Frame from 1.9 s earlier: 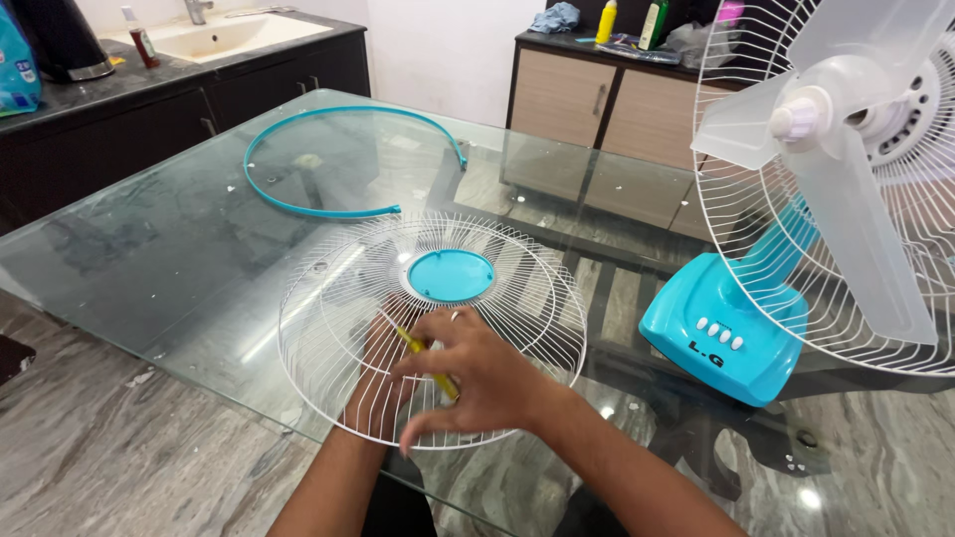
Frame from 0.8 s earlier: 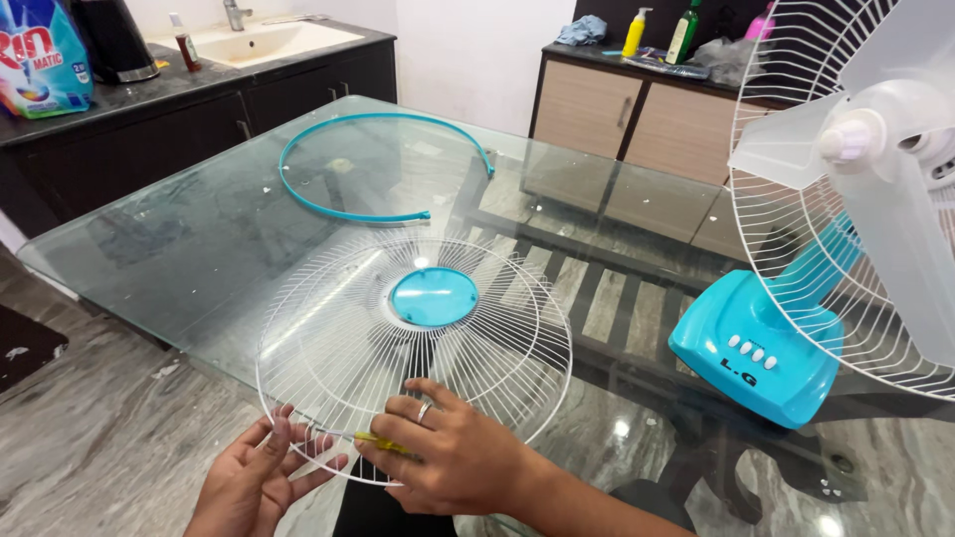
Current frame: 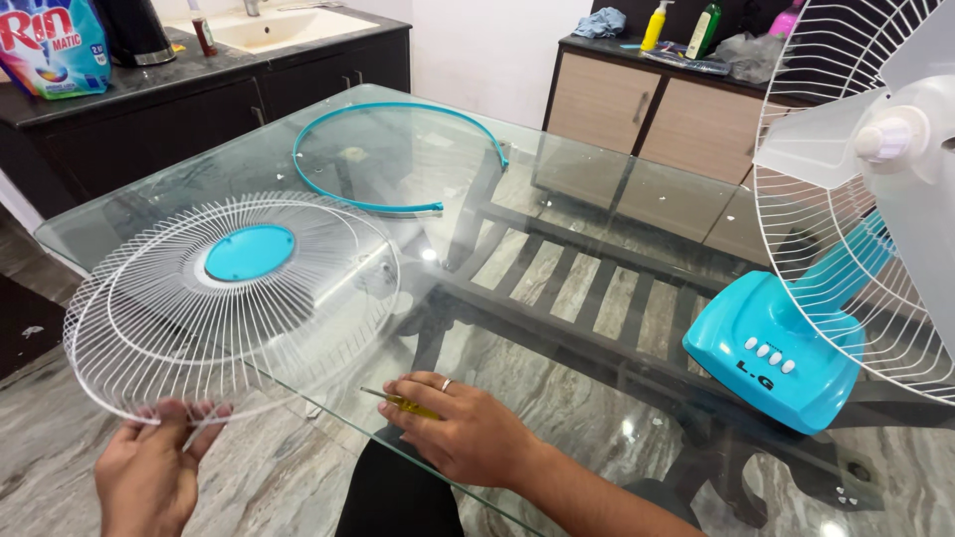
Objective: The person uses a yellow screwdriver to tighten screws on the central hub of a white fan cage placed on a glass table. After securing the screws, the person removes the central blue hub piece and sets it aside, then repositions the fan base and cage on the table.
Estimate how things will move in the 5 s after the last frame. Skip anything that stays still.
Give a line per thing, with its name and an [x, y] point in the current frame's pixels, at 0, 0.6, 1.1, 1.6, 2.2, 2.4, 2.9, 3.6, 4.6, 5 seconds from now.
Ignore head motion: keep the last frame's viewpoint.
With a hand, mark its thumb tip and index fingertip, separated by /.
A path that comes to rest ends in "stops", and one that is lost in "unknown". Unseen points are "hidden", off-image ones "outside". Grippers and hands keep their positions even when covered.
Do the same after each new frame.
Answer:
white wire fan grille with blue hub: [236, 295] [237, 236] [245, 217] [312, 209] stops
yellow screwdriver: [404, 404] [416, 397] [415, 397] [518, 335] hidden hidden hidden [718, 317] [733, 330] [700, 336]
blue and white table fan: [865, 216] [865, 216] [865, 216] [865, 216] [944, 226] [943, 231] [869, 229] [719, 206] [709, 205] [688, 204]
left hand: [171, 401]/[174, 404] [186, 311]/[146, 318] [193, 288]/[144, 310] [432, 283]/[413, 263] [758, 349]/[760, 321] [757, 356]/[762, 336] [730, 382]/[716, 355] [673, 412]/[648, 362] [614, 283]/[598, 258] [593, 285]/[583, 270]
right hand: [402, 438]/[381, 409] [413, 437]/[395, 405] [414, 435]/[398, 406] [505, 346]/[494, 328] [839, 379]/[872, 374] [833, 364]/[881, 366] [766, 342]/[795, 336] [695, 305]/[702, 298] [715, 317]/[711, 300] [682, 334]/[688, 317]

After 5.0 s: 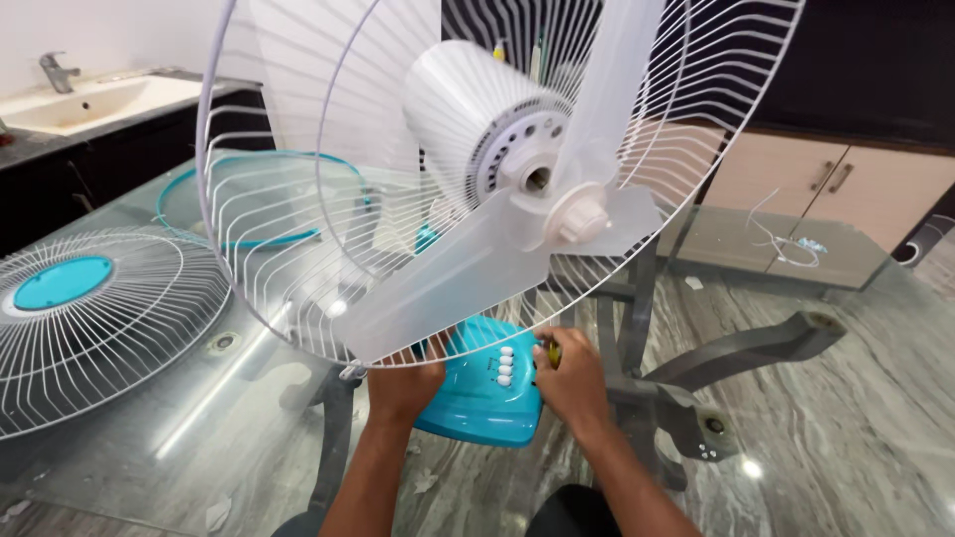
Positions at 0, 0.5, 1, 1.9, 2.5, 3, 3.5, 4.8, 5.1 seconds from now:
yellow screwdriver: [551, 349] [537, 360] [534, 364] [527, 410] stops
blue and white table fan: [485, 239] [439, 211] [422, 226] [428, 206] [426, 216] [422, 215] [419, 216] stops
white blade cap nut: [580, 218] [580, 218] [580, 218] [580, 218] [510, 195] [504, 187] [500, 189] [501, 199] [495, 198]
left hand: [441, 325]/[427, 314] [405, 318]/[393, 300] [395, 328]/[388, 313] [420, 407]/[401, 398] [513, 145]/[484, 169] [508, 149]/[469, 183] [510, 148]/[474, 187] [503, 146]/[467, 192] [498, 142]/[473, 188]
right hand: [538, 349]/[540, 332] [523, 370]/[530, 352] [520, 371]/[526, 353] [584, 258]/[583, 245] [494, 197]/[523, 181] [494, 206]/[517, 182] [490, 213]/[511, 183] [472, 215]/[525, 193] [466, 223]/[513, 179]

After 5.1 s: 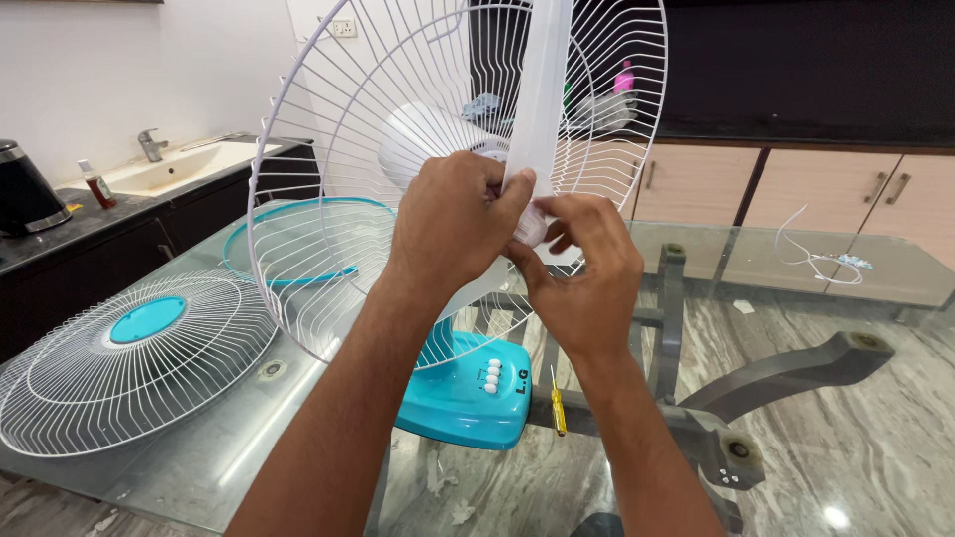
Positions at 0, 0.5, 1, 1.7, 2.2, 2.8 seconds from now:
right hand: [501, 242]/[539, 202] [512, 233]/[534, 210] [509, 230]/[542, 226] [516, 234]/[539, 215] stops

